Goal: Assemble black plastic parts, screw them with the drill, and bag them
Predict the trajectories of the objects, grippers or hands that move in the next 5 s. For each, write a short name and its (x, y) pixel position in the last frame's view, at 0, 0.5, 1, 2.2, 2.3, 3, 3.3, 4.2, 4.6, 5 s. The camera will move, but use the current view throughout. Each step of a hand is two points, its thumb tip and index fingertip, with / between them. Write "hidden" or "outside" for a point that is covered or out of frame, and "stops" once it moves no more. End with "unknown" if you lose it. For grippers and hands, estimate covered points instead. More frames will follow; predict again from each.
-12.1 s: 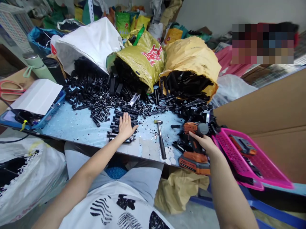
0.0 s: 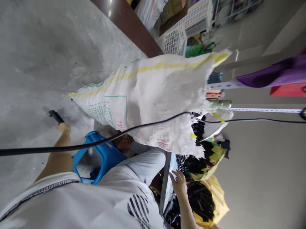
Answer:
black plastic assembly with forked arm: hidden (104, 68) (233, 141) hidden hidden hidden hidden hidden hidden hidden
short black plastic piece: hidden hidden hidden (200, 153) (204, 162) (195, 189) (193, 183) (200, 195) (199, 195) (194, 189)
wide black plastic body piece: hidden hidden hidden (180, 166) (179, 164) (186, 180) (188, 167) (186, 190) (185, 190) (171, 184)
right hand: (170, 174)/(171, 172) (175, 176)/(172, 171) (189, 196)/(184, 188) (192, 173)/(192, 170) (189, 171)/(191, 168) (192, 188)/(193, 183) (193, 175)/(194, 171) (200, 204)/(198, 192) (197, 201)/(195, 189) (198, 195)/(197, 195)

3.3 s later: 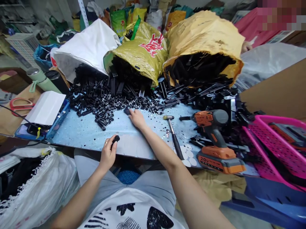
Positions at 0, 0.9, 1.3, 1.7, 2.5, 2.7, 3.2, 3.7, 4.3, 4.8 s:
short black plastic piece: (116, 140) (125, 138) (126, 138) (123, 140) (117, 142) (116, 142) (124, 149) stops
wide black plastic body piece: (128, 112) (134, 138) (135, 140) (137, 146) (132, 143) stops
long black plastic arm piece: hidden hidden hidden (174, 102) (148, 147) (149, 146) (148, 143) (147, 148) stops
left hand: (115, 142)/(116, 135) (127, 142)/(129, 133) (125, 140)/(128, 132) (131, 142)/(137, 140) (141, 152)/(138, 139) (140, 152)/(137, 140) (137, 129)/(137, 124) (126, 109)/(127, 108) (122, 136)/(120, 138) (121, 137)/(119, 135)
right hand: (128, 117)/(128, 111) (133, 142)/(129, 132) (132, 143)/(128, 132) (166, 99)/(169, 98) (145, 151)/(148, 148) (145, 150)/(148, 147) (149, 147)/(150, 143) (154, 115)/(155, 113) (143, 138)/(146, 138) (143, 141)/(143, 142)

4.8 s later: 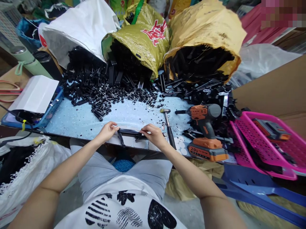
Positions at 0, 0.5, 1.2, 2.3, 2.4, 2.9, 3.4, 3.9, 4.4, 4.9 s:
small black-handled hammer: (169, 127) (169, 127) (169, 127) (169, 127) (169, 127) (169, 127) (168, 127) (151, 125) (165, 126) (170, 129)
wide black plastic body piece: (130, 132) (130, 133) (132, 135) (127, 133) (125, 133) (130, 136) (129, 124) (127, 121) (128, 122) (139, 155)
long black plastic arm piece: (144, 138) (145, 141) (147, 138) (149, 139) (147, 139) (146, 143) (145, 121) (145, 120) (144, 120) (155, 155)
left hand: (120, 128)/(117, 126) (119, 127)/(118, 126) (140, 141)/(138, 132) (126, 141)/(125, 141) (129, 142)/(128, 140) (135, 136)/(129, 135) (132, 127)/(130, 123) (128, 123)/(132, 119) (131, 124)/(127, 119) (133, 144)/(130, 144)
right hand: (141, 131)/(142, 133) (142, 137)/(140, 131) (144, 139)/(140, 132) (121, 133)/(116, 131) (123, 135)/(117, 131) (144, 145)/(153, 140) (165, 127)/(169, 125) (156, 132)/(155, 135) (158, 125)/(161, 119) (157, 157)/(156, 150)

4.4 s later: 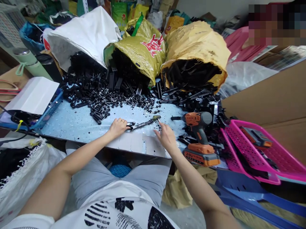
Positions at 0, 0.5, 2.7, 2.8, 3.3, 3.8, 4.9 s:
small black-handled hammer: (162, 130) (167, 133) stops
wide black plastic body piece: (126, 125) (137, 158) (123, 111) stops
long black plastic arm piece: (142, 124) (150, 159) hidden hidden hidden hidden hidden
left hand: (129, 127)/(125, 123) (132, 147)/(128, 148) (133, 121)/(134, 113) (129, 126)/(132, 118) (133, 148)/(137, 143) (128, 136)/(129, 135) (114, 136)/(113, 138)
right hand: (155, 129)/(158, 124) (155, 159)/(154, 153) unknown

